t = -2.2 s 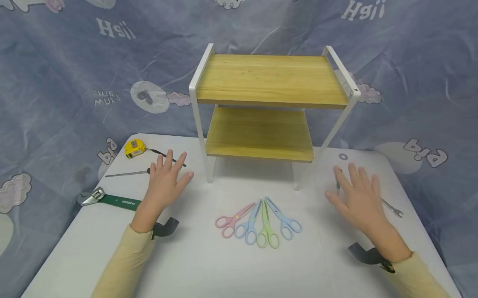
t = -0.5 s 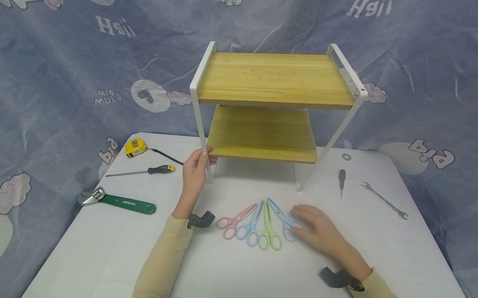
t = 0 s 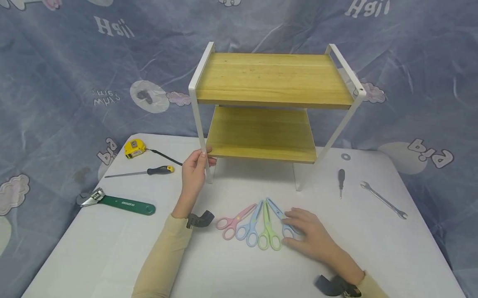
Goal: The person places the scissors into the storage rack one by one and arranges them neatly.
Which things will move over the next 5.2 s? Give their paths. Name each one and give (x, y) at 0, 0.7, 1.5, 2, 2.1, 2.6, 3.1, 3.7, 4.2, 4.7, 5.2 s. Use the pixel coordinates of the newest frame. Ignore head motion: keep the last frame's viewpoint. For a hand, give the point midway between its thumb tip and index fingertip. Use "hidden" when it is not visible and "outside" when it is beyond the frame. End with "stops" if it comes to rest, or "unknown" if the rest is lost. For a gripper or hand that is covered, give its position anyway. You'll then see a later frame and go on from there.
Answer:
right hand: (288, 231) (289, 234) (292, 232) (293, 233) (293, 232) (296, 237) (295, 235) (300, 225) (295, 236) (298, 237) (297, 233)

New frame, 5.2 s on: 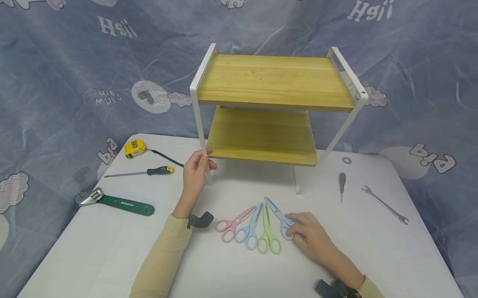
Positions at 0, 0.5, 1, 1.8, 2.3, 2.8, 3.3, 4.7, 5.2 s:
light blue scissors: (285, 220) (284, 220) (285, 220) (290, 225) (290, 226) (288, 225) (288, 225) (287, 219) (297, 209)
right hand: (297, 236) (297, 236) (299, 234) (304, 242) (300, 241) (295, 244) (293, 245) (290, 236) (300, 225)

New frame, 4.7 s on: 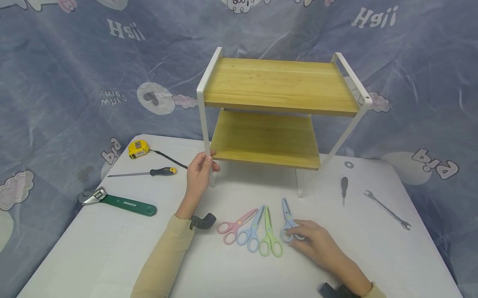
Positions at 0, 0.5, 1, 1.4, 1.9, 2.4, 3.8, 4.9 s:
light blue scissors: (289, 222) (300, 212) (313, 191) (324, 192) (321, 167) (246, 111) (223, 80) (224, 81)
right hand: (293, 239) (302, 228) (319, 209) (336, 210) (338, 198) (254, 136) (225, 88) (224, 88)

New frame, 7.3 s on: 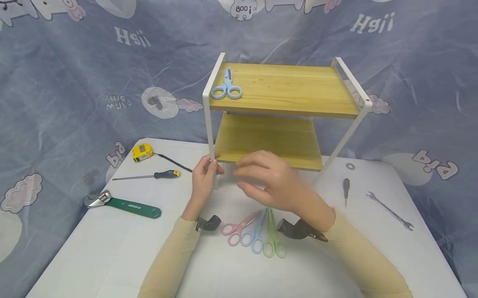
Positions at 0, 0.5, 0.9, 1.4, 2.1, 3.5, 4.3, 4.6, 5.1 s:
right hand: (241, 179) (256, 219) (267, 235) (269, 241) (272, 237) (282, 251) (289, 254) (288, 255) (291, 252)

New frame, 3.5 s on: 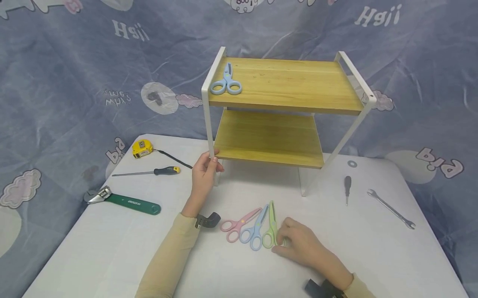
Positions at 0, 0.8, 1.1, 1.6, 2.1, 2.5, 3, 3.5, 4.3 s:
right hand: (282, 249) (289, 253) (288, 253) (291, 250) (289, 240) (287, 235) (287, 238) stops

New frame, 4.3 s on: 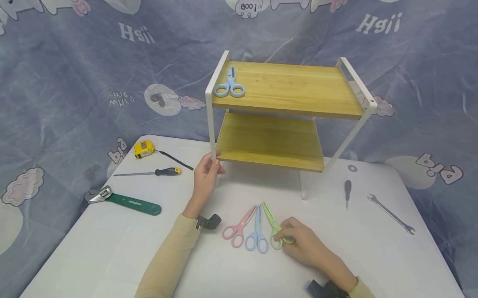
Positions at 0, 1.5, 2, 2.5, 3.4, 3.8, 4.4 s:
light green scissors: (276, 226) (273, 226) (274, 225) (275, 226) (275, 224) (283, 211) (290, 179)
right hand: (285, 243) (281, 241) (283, 245) (284, 248) (280, 242) (290, 230) (301, 201)

